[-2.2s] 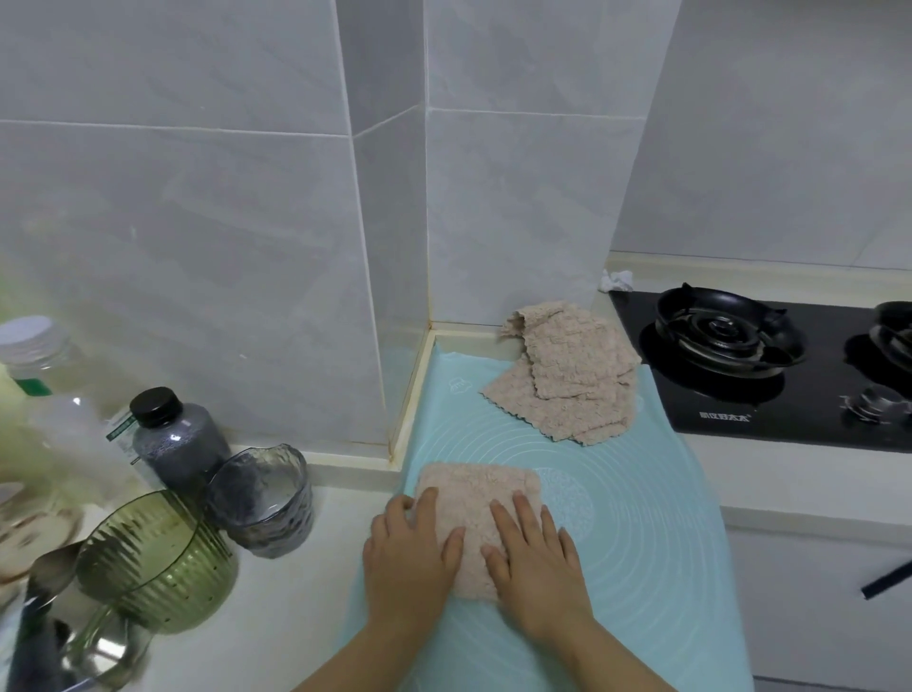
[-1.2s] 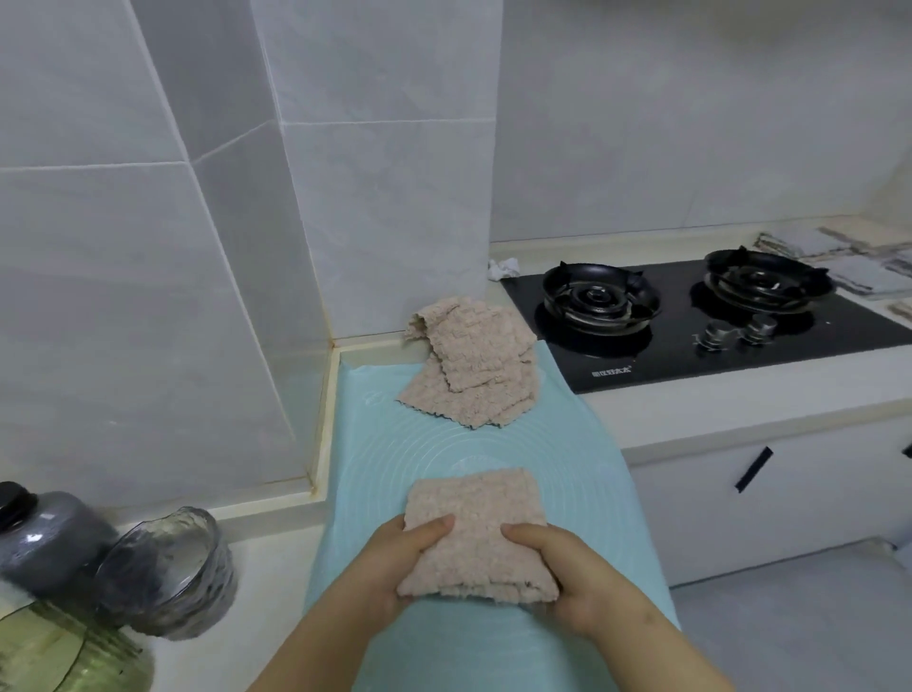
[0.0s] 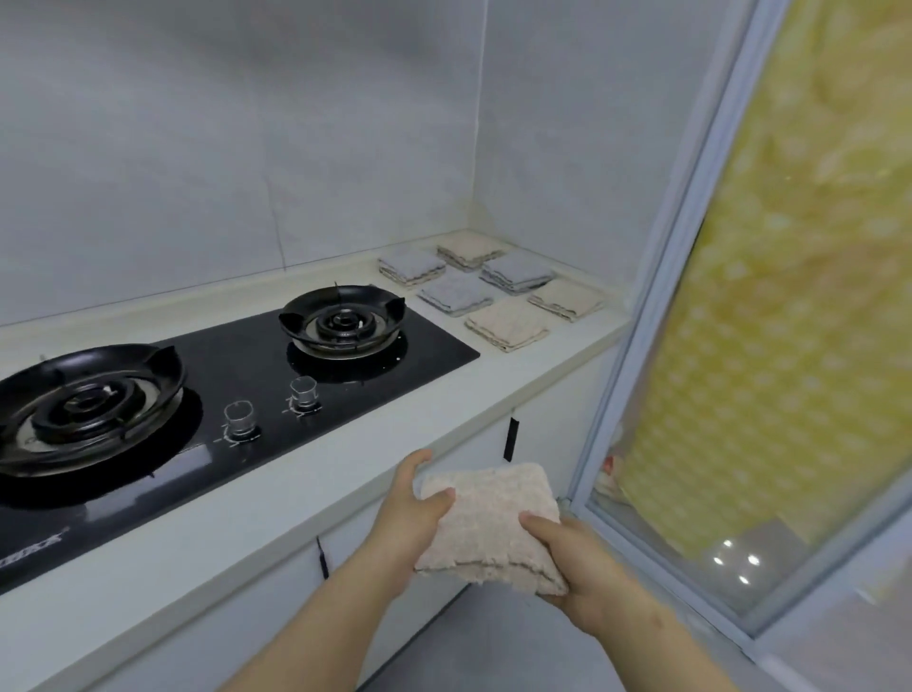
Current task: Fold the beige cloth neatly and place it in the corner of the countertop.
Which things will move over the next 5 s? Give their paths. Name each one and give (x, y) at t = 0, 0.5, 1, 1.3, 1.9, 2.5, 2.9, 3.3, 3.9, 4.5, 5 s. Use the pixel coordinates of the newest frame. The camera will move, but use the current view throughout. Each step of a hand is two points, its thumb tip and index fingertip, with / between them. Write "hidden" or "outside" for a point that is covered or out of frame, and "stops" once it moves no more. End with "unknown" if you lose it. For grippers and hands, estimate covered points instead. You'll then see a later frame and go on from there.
beige textured cloth: (487, 525) (512, 335) (506, 281) (480, 269) (451, 288) (451, 301) (449, 304) (449, 304) (449, 304) hidden hidden
left hand: (450, 481)/(442, 449) (488, 313)/(495, 311) (488, 265)/(492, 262) (483, 251)/(471, 249) (454, 283)/(438, 272) (446, 282)/(430, 276) (455, 276)/(430, 280) (455, 277)/(430, 280) (441, 279)/(426, 268) (293, 377)/(269, 365) outside
right hand: (515, 517)/(513, 519) (529, 328)/(529, 329) (517, 271)/(513, 275) (493, 261)/(488, 256) (472, 279)/(466, 271) (459, 280)/(448, 268) (469, 277)/(447, 274) (461, 296)/(450, 296) (454, 276)/(440, 270) (318, 371)/(298, 376) (68, 586)/(34, 603)

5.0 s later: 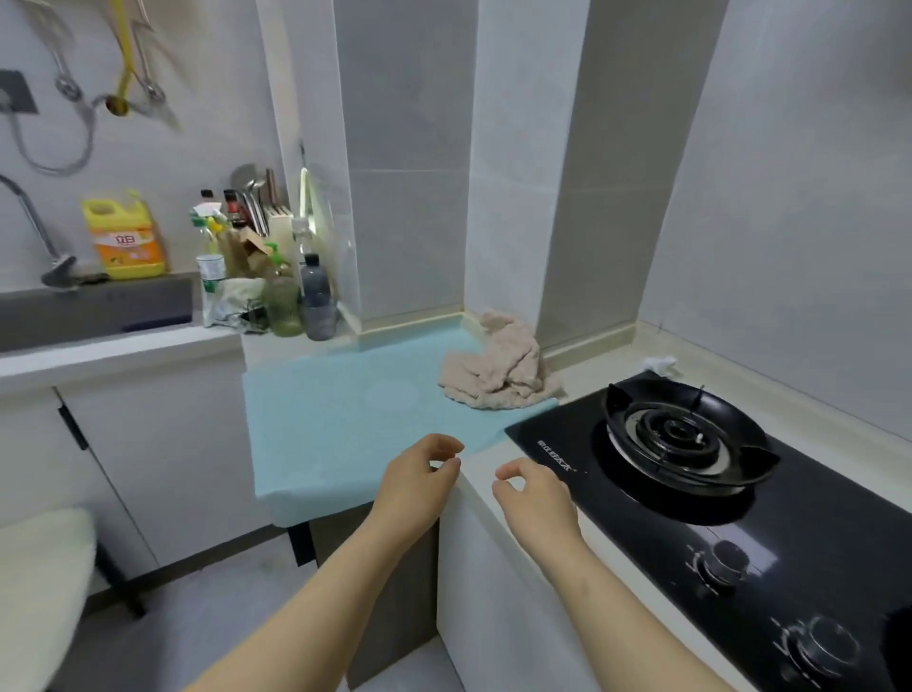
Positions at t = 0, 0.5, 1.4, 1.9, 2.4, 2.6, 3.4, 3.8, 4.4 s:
beige textured cloth: (506, 354) (500, 349) (416, 384) (382, 379) (378, 381) (374, 378) (376, 384) (369, 355) (360, 386)
left hand: (451, 454)/(464, 443) (412, 378)/(423, 372) (383, 383)/(393, 383) (350, 370)/(360, 360) (345, 385)/(362, 381) (349, 371)/(352, 371) (353, 371)/(367, 366) (356, 344)/(355, 331) (332, 374)/(349, 377)
right hand: (499, 477)/(492, 467) (477, 383)/(477, 374) (371, 390)/(369, 393) (354, 401)/(350, 397) (346, 411)/(342, 404) (345, 409)/(342, 403) (379, 367)/(403, 383) (369, 349)/(370, 344) (372, 373)/(389, 390)

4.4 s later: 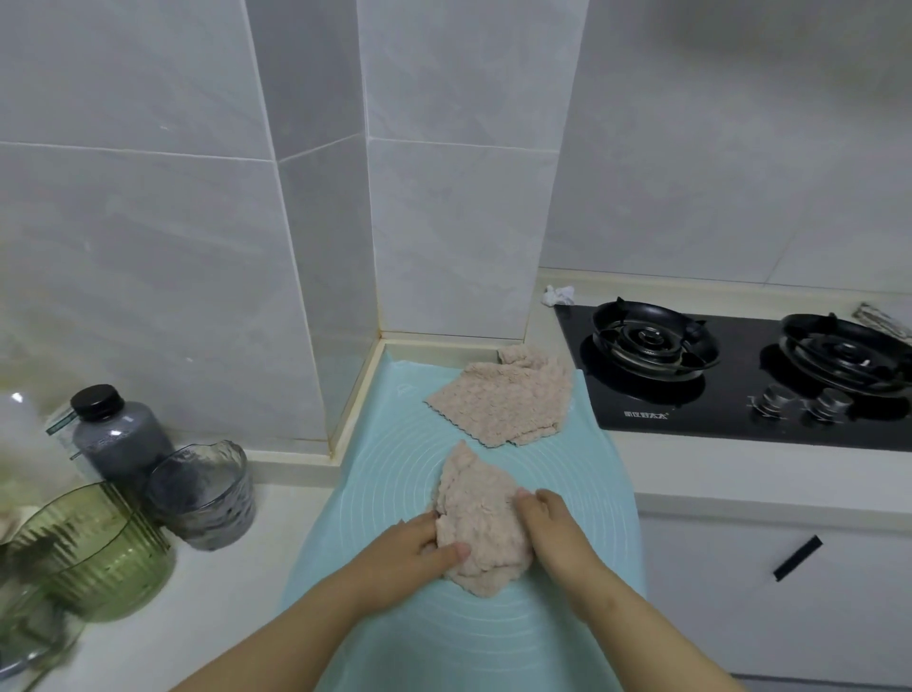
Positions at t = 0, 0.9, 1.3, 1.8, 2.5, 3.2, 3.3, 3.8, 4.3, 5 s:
beige textured cloth: (483, 521) (482, 574) (492, 559) (490, 537) (481, 550) (483, 547) (484, 548) (484, 538) stops
left hand: (474, 545)/(484, 524) (449, 512)/(426, 532) (431, 486)/(450, 451) (459, 535)/(463, 488) (403, 666)/(415, 605) (384, 615)/(388, 616) (377, 615)/(385, 617) (370, 615)/(380, 610) (361, 611)/(376, 601) (355, 608)/(367, 603)
right hand: (516, 488)/(516, 490) (485, 553)/(515, 493) (517, 514)/(518, 452) (525, 523)/(518, 476) (512, 634)/(511, 590) (530, 678)/(518, 624) (554, 677)/(533, 645) outside/(552, 673) outside/(569, 644) (590, 642)/(576, 642)

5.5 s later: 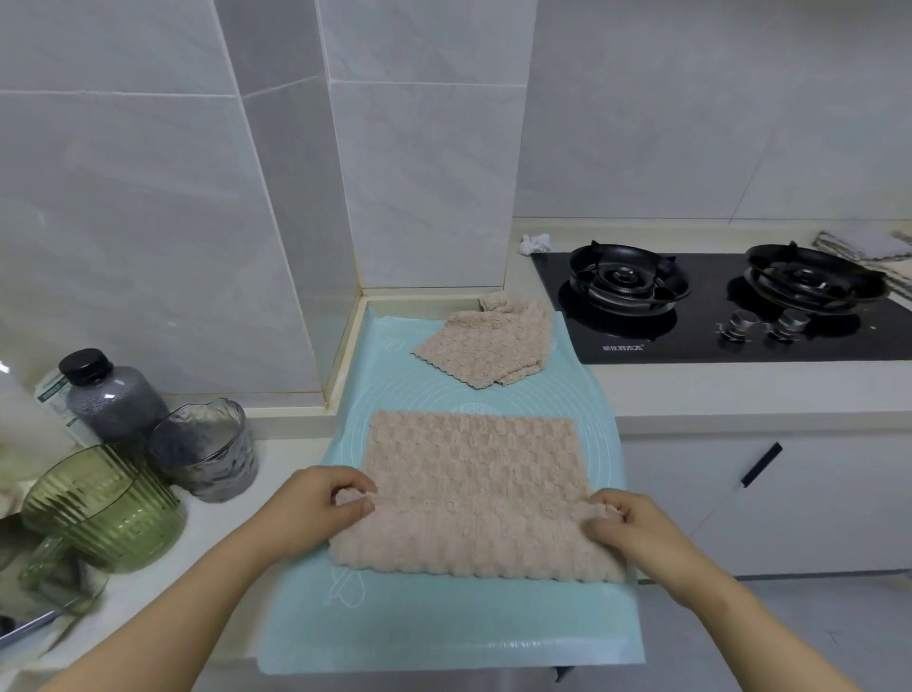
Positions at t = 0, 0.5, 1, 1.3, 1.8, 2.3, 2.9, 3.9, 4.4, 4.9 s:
beige textured cloth: (477, 497) (479, 465) (478, 461) (479, 461) (481, 460) (475, 461) (465, 455) (422, 444) stops
left hand: (371, 502)/(379, 495) (368, 415)/(371, 404) (370, 405)/(379, 404) (375, 403)/(376, 396) (461, 444)/(438, 426) (511, 486)/(499, 442) (499, 441)/(505, 431) (398, 420)/(401, 413) (390, 405)/(380, 366) (406, 443)/(402, 415)
right hand: (578, 527)/(580, 532) (576, 429)/(579, 446) (572, 421)/(575, 436) (571, 423)/(576, 425) (554, 449)/(585, 453) (565, 482)/(587, 486) (555, 464)/(574, 465) (520, 448)/(511, 452) (481, 436)/(476, 416) (433, 448)/(437, 416)

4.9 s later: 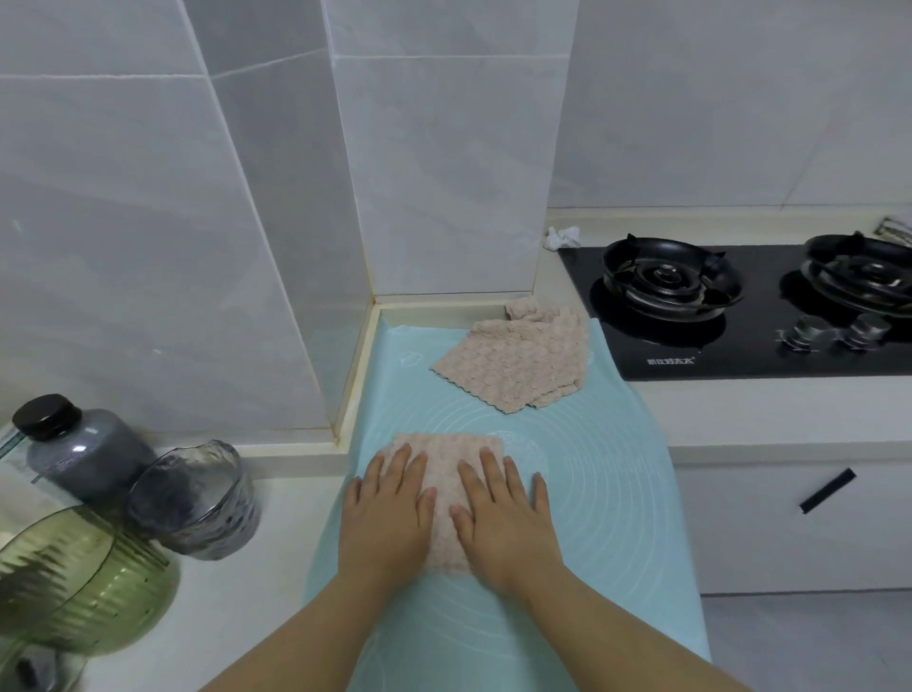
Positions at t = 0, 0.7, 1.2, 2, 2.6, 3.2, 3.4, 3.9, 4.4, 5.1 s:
beige textured cloth: (445, 499) (506, 491) outside outside outside outside outside outside outside outside
left hand: (430, 491)/(423, 447) (491, 472)/(483, 486) outside/(903, 468) outside outside outside outside outside outside outside
right hand: (464, 505)/(463, 450) (538, 492)/(537, 491) outside outside outside outside outside outside outside outside

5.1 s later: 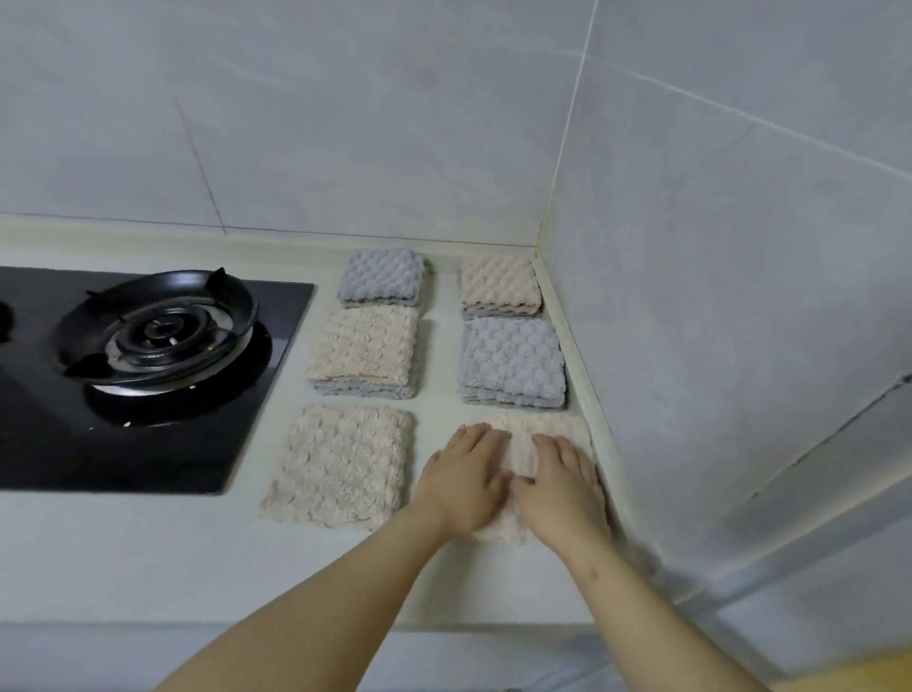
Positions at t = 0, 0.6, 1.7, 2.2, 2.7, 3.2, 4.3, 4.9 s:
left hand: (505, 464)/(501, 423) outside outside outside outside outside outside outside
right hand: (517, 467)/(533, 428) outside outside outside outside outside outside outside

